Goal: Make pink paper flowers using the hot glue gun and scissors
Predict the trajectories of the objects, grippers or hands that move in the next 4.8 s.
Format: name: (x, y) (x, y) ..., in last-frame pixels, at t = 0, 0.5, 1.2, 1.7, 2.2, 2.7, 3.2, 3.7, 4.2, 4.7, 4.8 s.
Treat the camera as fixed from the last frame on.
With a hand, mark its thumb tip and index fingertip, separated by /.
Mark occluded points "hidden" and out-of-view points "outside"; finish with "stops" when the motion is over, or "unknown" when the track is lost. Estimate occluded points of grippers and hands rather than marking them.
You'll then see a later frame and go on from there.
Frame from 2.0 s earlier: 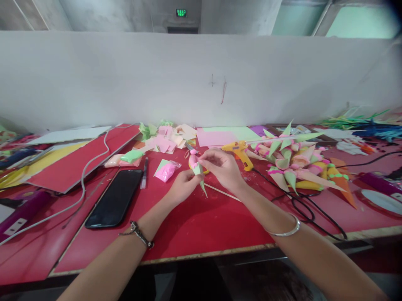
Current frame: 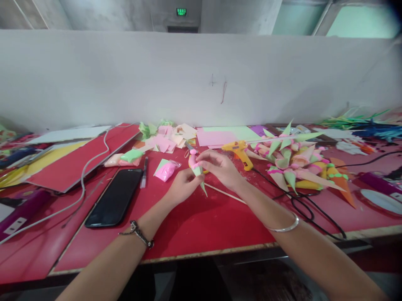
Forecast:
green paper cone with pink top: (197, 169) (184, 162) (183, 162) (185, 164) (184, 164) (183, 163) (183, 163) (189, 168) (190, 170) (189, 174) (187, 173)
left hand: (202, 176)/(197, 183) (191, 166)/(188, 175) (190, 165)/(186, 175) (196, 167)/(200, 169) (196, 167)/(201, 169) (193, 165)/(200, 167) (194, 165)/(187, 174) (198, 171)/(201, 187) (200, 174)/(196, 188) (204, 188)/(203, 193) (200, 186)/(206, 184)
right hand: (200, 163)/(198, 161) (198, 166)/(193, 165) (202, 162)/(198, 164) (204, 159)/(200, 158) (203, 159)/(198, 162) (203, 162)/(200, 162) (207, 155)/(205, 154) (197, 166)/(200, 168) (201, 165)/(196, 166) (199, 178)/(196, 181) (200, 179)/(198, 181)

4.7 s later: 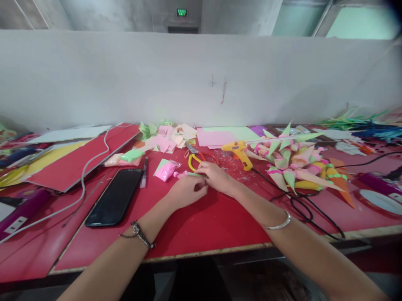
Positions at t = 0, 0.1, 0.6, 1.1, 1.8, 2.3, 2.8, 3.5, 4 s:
green paper cone with pink top: (189, 174) (187, 173) (196, 174) (193, 170) (186, 165) (186, 173) (181, 166) (180, 163) (188, 171)
left hand: (203, 188)/(203, 193) (200, 186)/(206, 184) (189, 177)/(193, 162) (192, 167)/(190, 180) (191, 161)/(184, 170) (196, 164)/(194, 164) (184, 158)/(184, 169) (182, 149)/(185, 165) (189, 158)/(192, 166)
right hand: (199, 178)/(196, 181) (199, 179)/(198, 181) (196, 179)/(197, 177) (197, 173)/(199, 177) (193, 172)/(192, 176) (201, 166)/(194, 166) (200, 163)/(193, 164) (197, 164)/(195, 165) (200, 161)/(198, 160)

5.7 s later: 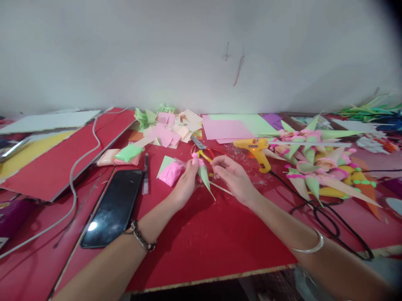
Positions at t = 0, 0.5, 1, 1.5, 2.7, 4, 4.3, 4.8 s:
green paper cone with pink top: hidden (200, 174) (193, 170) (194, 165) (195, 167) (206, 181) stops
right hand: (213, 169)/(212, 166) (203, 183)/(200, 180) (211, 171)/(211, 169) (209, 172)/(208, 170) (219, 164)/(218, 166) (226, 158)/(220, 159) (224, 160)/(221, 156) (215, 174)/(214, 174)

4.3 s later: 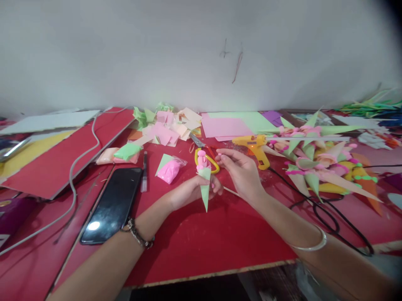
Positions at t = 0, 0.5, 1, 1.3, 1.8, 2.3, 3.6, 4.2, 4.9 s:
green paper cone with pink top: (204, 177) (205, 177) (205, 177) (205, 177) (199, 171) (192, 167) (190, 164) (190, 165) (193, 166)
left hand: (211, 183)/(214, 192) (215, 186)/(217, 190) (215, 187)/(215, 189) (216, 185)/(214, 194) (209, 178)/(209, 184) (202, 169)/(205, 173) (202, 168)/(209, 170) (201, 168)/(207, 173) (204, 171)/(212, 175)
right hand: (221, 157)/(219, 153) (212, 170)/(211, 170) (211, 170)/(211, 165) (209, 170)/(206, 159) (213, 166)/(208, 157) (208, 172)/(205, 169) (216, 161)/(214, 161) (220, 160)/(211, 156) (220, 157)/(213, 152)

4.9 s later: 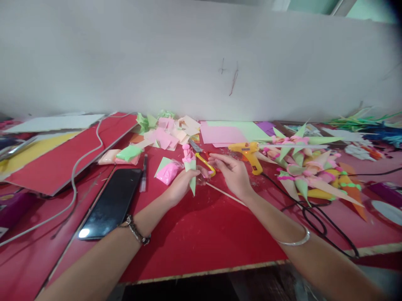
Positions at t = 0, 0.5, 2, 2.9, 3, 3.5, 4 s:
green paper cone with pink top: (190, 167) (197, 173) (199, 179) (186, 164) (188, 164) (196, 164) (194, 163)
left hand: (201, 173)/(208, 177) (206, 178)/(216, 187) (209, 189)/(215, 187) (199, 170)/(200, 170) (201, 170)/(202, 170) (204, 172)/(203, 172) (201, 170)/(201, 170)
right hand: (216, 161)/(209, 155) (212, 164)/(208, 160) (202, 175)/(199, 162) (202, 174)/(199, 169) (202, 174)/(200, 170) (204, 174)/(201, 173) (207, 170)/(205, 172)

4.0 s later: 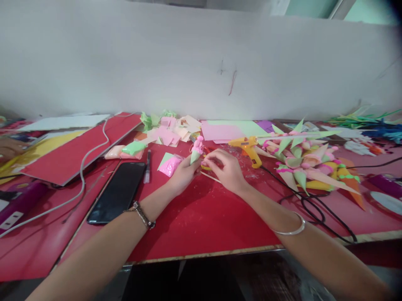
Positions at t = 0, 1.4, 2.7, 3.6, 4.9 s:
green paper cone with pink top: (195, 155) (193, 153) (202, 159) (204, 162) (204, 166)
left hand: (203, 161)/(202, 162) (201, 154)/(197, 166) (206, 159)/(204, 175) (211, 163)/(206, 177) (214, 171)/(211, 178)
right hand: (208, 160)/(206, 163) (215, 153)/(214, 159) (217, 152)/(216, 152) (213, 155)/(212, 155) (208, 158)/(207, 150)

